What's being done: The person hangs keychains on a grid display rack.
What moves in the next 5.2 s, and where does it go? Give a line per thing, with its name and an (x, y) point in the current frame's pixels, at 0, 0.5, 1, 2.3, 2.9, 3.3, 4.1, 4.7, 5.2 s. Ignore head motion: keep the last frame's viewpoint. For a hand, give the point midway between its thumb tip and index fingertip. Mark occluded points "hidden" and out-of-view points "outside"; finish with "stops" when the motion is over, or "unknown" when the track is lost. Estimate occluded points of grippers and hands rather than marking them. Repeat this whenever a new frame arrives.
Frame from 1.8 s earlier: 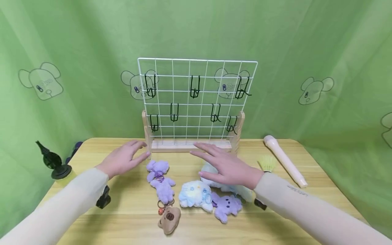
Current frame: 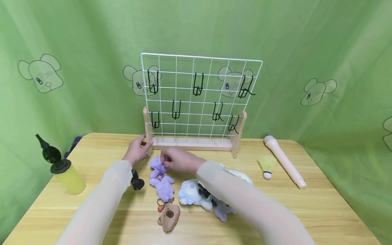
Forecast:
purple plush bunny keychain: (157, 166) (168, 162) (168, 152) (148, 107) (155, 108) stops
right hand: (174, 164) (179, 151) (183, 135) (167, 86) (171, 90) (178, 98) (212, 174) (218, 197) (221, 203)

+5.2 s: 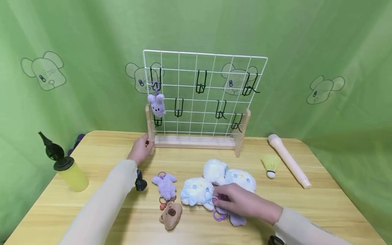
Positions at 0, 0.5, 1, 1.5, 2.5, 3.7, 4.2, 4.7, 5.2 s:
white Hello Kitty plush keychain: (197, 192) (203, 193) (215, 182) (223, 174) (215, 145) (197, 111) (198, 111) stops
right hand: (224, 202) (224, 186) (232, 164) (238, 156) (231, 121) (215, 87) (214, 87) (216, 88) (222, 91)

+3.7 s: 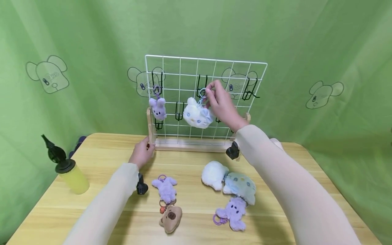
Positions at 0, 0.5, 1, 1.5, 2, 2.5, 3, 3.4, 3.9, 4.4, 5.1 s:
right hand: (215, 91) (215, 91) (216, 92) (223, 95) (227, 122) (225, 196) (227, 217) (225, 217) (226, 219) (228, 216) (232, 207)

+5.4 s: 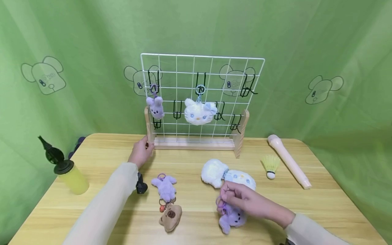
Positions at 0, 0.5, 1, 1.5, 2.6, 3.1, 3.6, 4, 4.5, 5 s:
purple plush bunny keychain: (232, 216) (234, 184) (250, 132) (251, 114) (243, 113) (240, 110) stops
right hand: (233, 198) (243, 158) (267, 107) (267, 88) (258, 90) (260, 93) (267, 109) (254, 145) (235, 168) (233, 170)

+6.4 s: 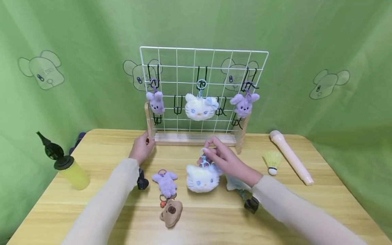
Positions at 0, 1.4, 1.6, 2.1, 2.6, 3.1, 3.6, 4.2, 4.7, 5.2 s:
white Hello Kitty plush keychain: (203, 178) (173, 138) (173, 136) (174, 134) (179, 129) stops
white Hello Kitty plush keychain: (236, 184) (236, 184) (236, 184) (236, 184) (236, 184) (236, 184) (236, 184) (239, 174) stops
right hand: (215, 150) (188, 115) (188, 118) (189, 124) (203, 127) (235, 157) (249, 188) (257, 188) (257, 184) (259, 182)

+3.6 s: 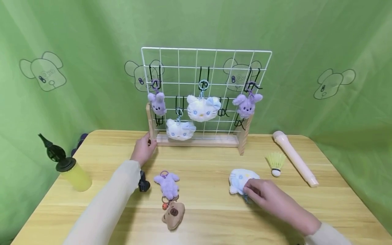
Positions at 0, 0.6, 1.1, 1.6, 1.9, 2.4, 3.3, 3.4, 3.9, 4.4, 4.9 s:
white Hello Kitty plush keychain: (243, 181) (242, 177) (241, 175) (242, 175) (242, 176) (238, 168) (227, 142) (226, 140) (221, 135) (220, 133) (222, 132)
right hand: (253, 190) (260, 190) (260, 185) (263, 183) (265, 173) (263, 154) (244, 118) (242, 116) (237, 114) (237, 113) (241, 112)

